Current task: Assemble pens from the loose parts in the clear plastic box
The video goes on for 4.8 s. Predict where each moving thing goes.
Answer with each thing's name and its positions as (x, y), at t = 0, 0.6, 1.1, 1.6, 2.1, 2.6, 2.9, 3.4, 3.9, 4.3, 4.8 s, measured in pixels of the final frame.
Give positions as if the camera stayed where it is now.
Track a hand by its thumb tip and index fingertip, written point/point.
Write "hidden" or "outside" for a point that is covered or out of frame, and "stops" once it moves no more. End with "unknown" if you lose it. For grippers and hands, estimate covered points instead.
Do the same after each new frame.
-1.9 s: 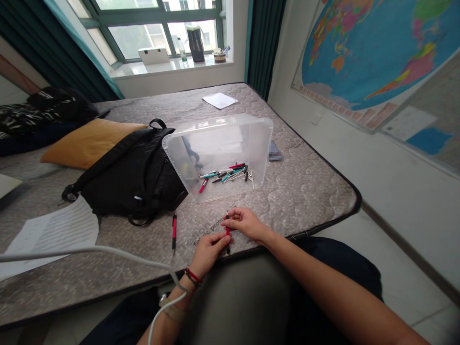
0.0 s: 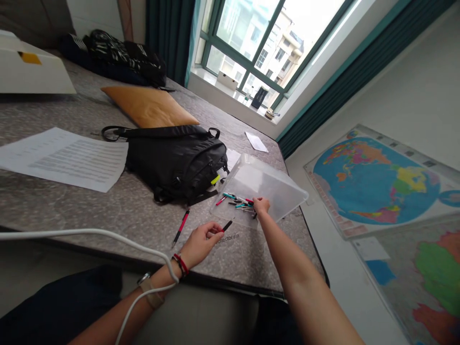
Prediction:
red pen with black grip: (221, 230) (222, 246) (225, 243) (221, 243) (221, 244) (222, 245) (223, 246) (223, 249) (227, 252) stops
white pen refill: (243, 200) (240, 244) (239, 241) (235, 243) (234, 244) hidden hidden hidden hidden hidden hidden
left hand: (225, 233)/(223, 234) (223, 249)/(223, 249) (226, 245)/(224, 245) (223, 245)/(222, 245) (222, 245)/(222, 245) (218, 247)/(220, 247) (219, 247)/(223, 247) (217, 247)/(220, 249) (222, 256)/(218, 259) (220, 253)/(217, 251) (224, 261)/(219, 253)
right hand: (253, 198)/(253, 200) (244, 244)/(242, 241) (244, 241)/(243, 240) (237, 245)/(236, 243) (235, 246)/(233, 244) (232, 249)/(228, 252) (231, 249)/(229, 251) (234, 248)/(229, 257) (242, 247)/(234, 254) (238, 247)/(233, 253) (240, 245)/(238, 256)

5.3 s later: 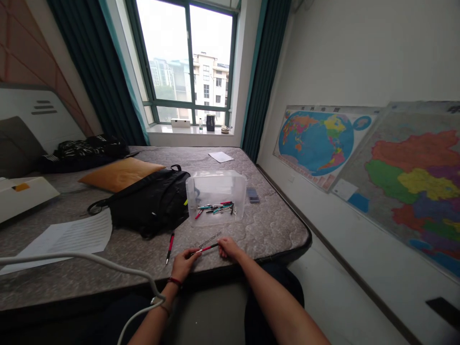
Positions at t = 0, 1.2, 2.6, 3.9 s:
red pen with black grip: (207, 248) (202, 244) (200, 237) (193, 234)
left hand: (202, 252)/(200, 250) (194, 245)/(188, 245) (202, 236)/(202, 234) (193, 231)/(198, 234)
right hand: (217, 240)/(219, 249) (212, 241)/(214, 249) (214, 237)/(215, 245) (217, 203)/(213, 203)

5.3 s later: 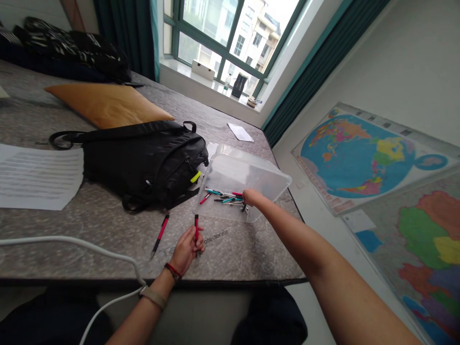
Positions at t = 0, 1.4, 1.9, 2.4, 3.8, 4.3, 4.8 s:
red pen with black grip: (196, 231) (197, 231) (196, 231) (196, 231) (220, 237) stops
left hand: (197, 228)/(203, 230) (197, 228)/(203, 230) (196, 227)/(202, 229) (196, 227)/(202, 229) (217, 238)/(216, 244) stops
right hand: (246, 202)/(245, 202) (244, 201)/(243, 202) (241, 202)/(239, 200) (244, 201)/(243, 201) (233, 232)/(231, 230) (231, 234)/(229, 232) (227, 232)/(222, 234)

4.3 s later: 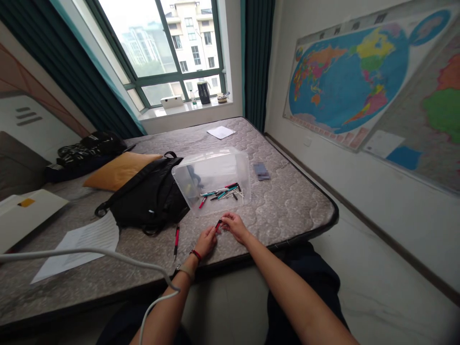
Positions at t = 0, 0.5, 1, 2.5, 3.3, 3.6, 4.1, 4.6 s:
red pen with black grip: (217, 227) (215, 229) (217, 229) (209, 230) (209, 233) stops
left hand: (216, 227)/(219, 233) (215, 227)/(216, 234) (216, 228)/(218, 235) (204, 235)/(206, 235) (203, 239)/(206, 239) stops
right hand: (221, 219)/(223, 219) (219, 220)/(219, 222) (219, 219)/(221, 226) (215, 223)/(217, 236) (214, 228)/(216, 235) stops

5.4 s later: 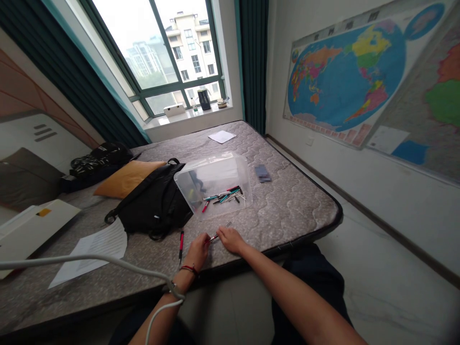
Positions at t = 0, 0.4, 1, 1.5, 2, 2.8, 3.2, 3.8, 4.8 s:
red pen with black grip: (213, 238) (214, 236) (202, 239) (194, 245) (169, 251) (178, 247) (177, 247) (182, 240) (179, 247)
left hand: (208, 242)/(211, 243) (209, 240)/(211, 242) (199, 225)/(205, 241) (193, 228)/(199, 235) (176, 240)/(174, 241) (180, 234)/(178, 241) (175, 239)/(176, 238) (185, 249)/(184, 244) (231, 259)/(224, 232)

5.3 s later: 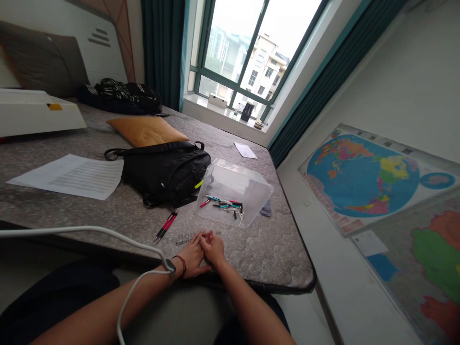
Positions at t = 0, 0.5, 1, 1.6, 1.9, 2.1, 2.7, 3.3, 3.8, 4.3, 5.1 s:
red pen barrel: (205, 203) (205, 203) (203, 205) (205, 219) (206, 227) (203, 230) (200, 231) stops
white pen refill: hidden hidden hidden (236, 215) (236, 215) (236, 215) (236, 215) (236, 215) (234, 214) (235, 218) (224, 232)
left hand: (210, 270)/(215, 239) (187, 254)/(198, 237) (183, 249)/(195, 235) (184, 250)/(195, 235) (185, 251)/(195, 235) (194, 242)/(197, 231) (195, 234)/(199, 230) stops
right hand: (202, 237)/(202, 239) (206, 230)/(204, 238) (206, 207)/(202, 202) (204, 221)/(203, 221) (206, 227)/(205, 227) (205, 224)/(207, 223) (202, 230)/(204, 229) (234, 221)/(236, 215) (239, 220)/(239, 216) (236, 224)/(237, 223) (227, 236)/(222, 235)

